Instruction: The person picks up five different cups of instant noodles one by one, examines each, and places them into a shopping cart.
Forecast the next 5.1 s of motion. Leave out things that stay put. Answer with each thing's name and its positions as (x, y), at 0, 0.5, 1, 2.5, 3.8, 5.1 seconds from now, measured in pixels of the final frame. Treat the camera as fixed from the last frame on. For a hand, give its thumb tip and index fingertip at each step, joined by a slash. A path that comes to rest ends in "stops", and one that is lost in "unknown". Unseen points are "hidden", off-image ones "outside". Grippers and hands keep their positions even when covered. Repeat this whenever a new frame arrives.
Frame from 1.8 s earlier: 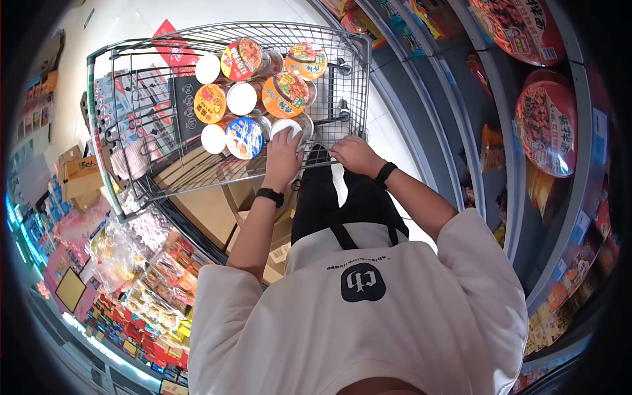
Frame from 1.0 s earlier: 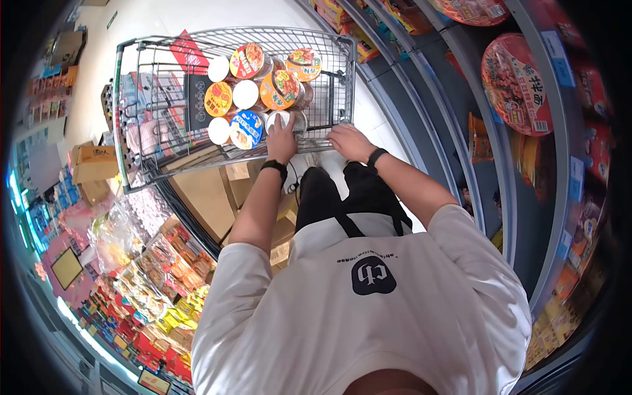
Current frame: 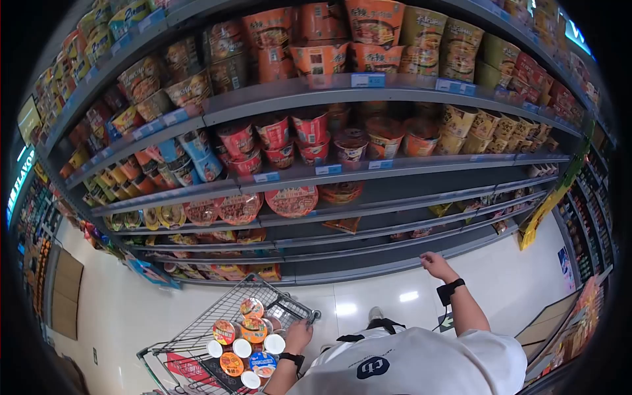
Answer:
orange instant noodle cup: (375, 22) (375, 22) (375, 22) (383, 167) (382, 180) (317, 236)
left hand: (312, 326)/(308, 321) (380, 258)/(378, 252) (407, 99)/(398, 85) (386, 175)/(352, 160) (395, 185)/(367, 164) (328, 249)/(294, 239)
right hand: (422, 261)/(421, 258) (480, 182)/(477, 176) (474, 84)/(467, 75) (408, 166)/(398, 154) (421, 172)/(404, 159) (337, 246)/(338, 206)

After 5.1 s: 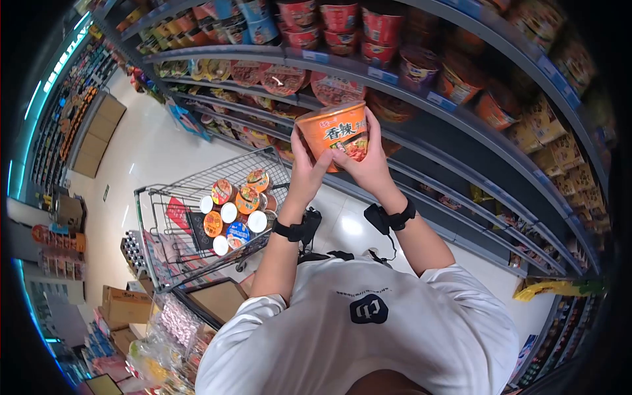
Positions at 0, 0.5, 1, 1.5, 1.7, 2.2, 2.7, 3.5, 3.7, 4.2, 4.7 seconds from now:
wire shopping cart: (215, 217) (215, 217) (215, 217) (215, 217) (215, 217) (215, 217) (213, 214) (214, 207) (221, 209) (238, 213) (242, 210)
orange instant noodle cup: (335, 134) (231, 150) (225, 170) (259, 171) (262, 175) (256, 181) (307, 196) stops
left hand: (325, 148)/(301, 122) (212, 166)/(211, 157) (205, 182)/(217, 177) (248, 178)/(257, 168) (256, 179)/(261, 172) (263, 186)/(265, 181) (269, 188)/(274, 193) (256, 246)/(250, 242) (261, 250)/(254, 246) (270, 260)/(258, 260) (273, 263)/(259, 260)
right hand: (335, 149)/(364, 110) (221, 170)/(240, 135) (217, 181)/(213, 149) (251, 165)/(231, 158) (255, 169)/(236, 170) (255, 180)/(235, 179) (270, 173)/(265, 172) (307, 215)/(300, 212) (315, 224)/(307, 219) (347, 224)/(342, 220) (409, 258)/(411, 253)

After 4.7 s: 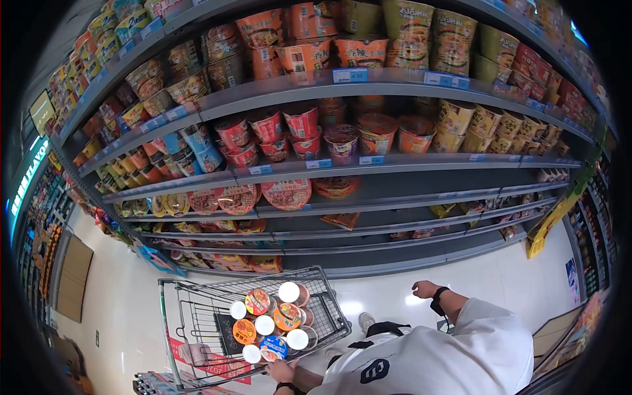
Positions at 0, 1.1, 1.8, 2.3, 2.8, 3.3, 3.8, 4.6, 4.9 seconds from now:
wire shopping cart: (249, 324) (264, 318) stops
green instant noodle cup: (408, 21) (408, 21) (408, 21) (410, 20) (412, 11) (431, 102) (433, 112) (440, 124) (449, 126)
left hand: (298, 361)/(284, 363) (393, 290)/(385, 292) (451, 146)/(449, 141) (421, 26)/(397, 29) (422, 19)/(389, 6) (444, 104)/(415, 94) (447, 122)/(418, 108) (457, 131)/(414, 114) (458, 133)/(421, 116)
right hand: (414, 294)/(413, 289) (467, 176)/(462, 173) (517, 113)/(512, 108) (431, 34)/(436, 29) (432, 27)/(438, 14) (460, 107)/(443, 84) (467, 111)/(442, 99) (468, 130)/(455, 106) (475, 134)/(453, 115)

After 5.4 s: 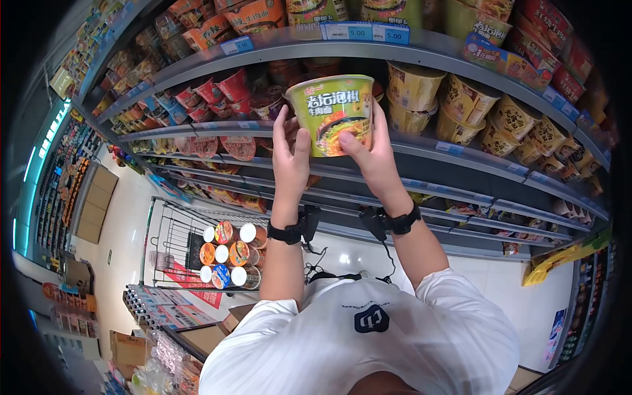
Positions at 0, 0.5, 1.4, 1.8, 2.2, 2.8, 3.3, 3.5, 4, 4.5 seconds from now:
green instant noodle cup: (332, 116) (263, 135) (224, 185) (235, 171) (228, 194) (222, 205) (230, 205) (219, 209) (210, 222) (218, 246)
left hand: (308, 128)/(287, 110) (245, 148)/(244, 130) (245, 213)/(227, 177) (257, 200)/(231, 168) (236, 208)/(208, 161) (211, 211)/(204, 169) (207, 198)/(236, 211) (198, 205)/(231, 219) (192, 221)/(221, 224) (214, 249)/(213, 242)
right hand: (342, 136)/(355, 98) (280, 148)/(292, 115) (250, 214)/(242, 140) (236, 205)/(261, 146) (245, 226)/(248, 155) (237, 197)/(251, 142) (236, 173)/(239, 191) (226, 179)/(231, 196) (211, 199)/(220, 210) (223, 244)/(222, 221)

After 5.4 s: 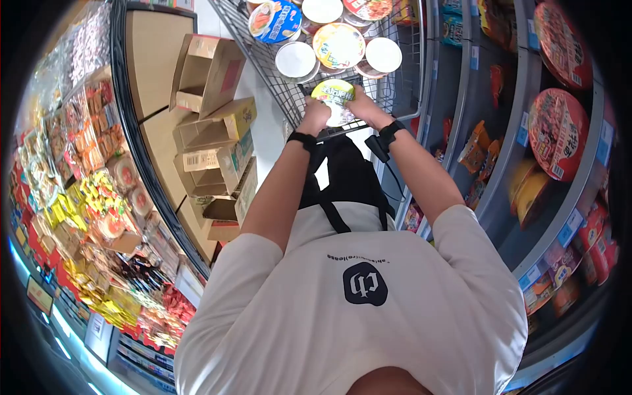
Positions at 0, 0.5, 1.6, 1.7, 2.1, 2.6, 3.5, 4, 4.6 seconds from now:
green instant noodle cup: (333, 101) (327, 99) (329, 99) (331, 100) (337, 102) (335, 103) (310, 98) stops
left hand: (326, 108)/(314, 101) (322, 104)/(305, 98) (315, 90)/(300, 96) (312, 85)/(300, 96) (312, 83)/(310, 86) (312, 86)/(306, 92) (328, 112)/(327, 110) (274, 112)/(280, 108) (258, 101)/(258, 106)
right hand: (345, 103)/(351, 89) (333, 100)/(337, 99) (329, 82)/(341, 85) (334, 77)/(342, 87) (341, 77)/(337, 98) (341, 90)/(338, 100) (322, 98)/(323, 88) (359, 98)/(357, 91) (380, 218)/(381, 214)

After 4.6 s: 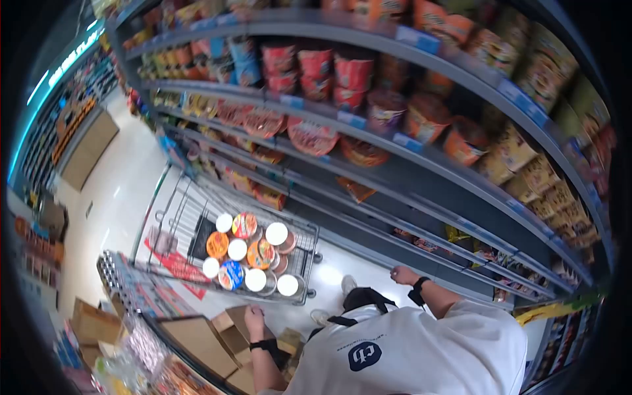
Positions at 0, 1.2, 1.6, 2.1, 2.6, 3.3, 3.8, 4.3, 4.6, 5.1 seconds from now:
green instant noodle cup: hidden outside outside outside outside outside outside outside outside (493, 2)
left hand: (255, 305)/(259, 308) (525, 157)/(526, 146) (552, 90)/(548, 79) (504, 65)/(498, 53) outside outside (515, 21)/outside outside outside (518, 34)/outside
right hand: (390, 275)/(391, 273) (575, 168)/(573, 155) (572, 114)/(570, 100) (540, 91)/(540, 75) (513, 20)/(509, 18) outside (509, 8)/(515, 8) (492, 1)/(506, 12) (488, 3)/(502, 13) (508, 17)/(529, 17)

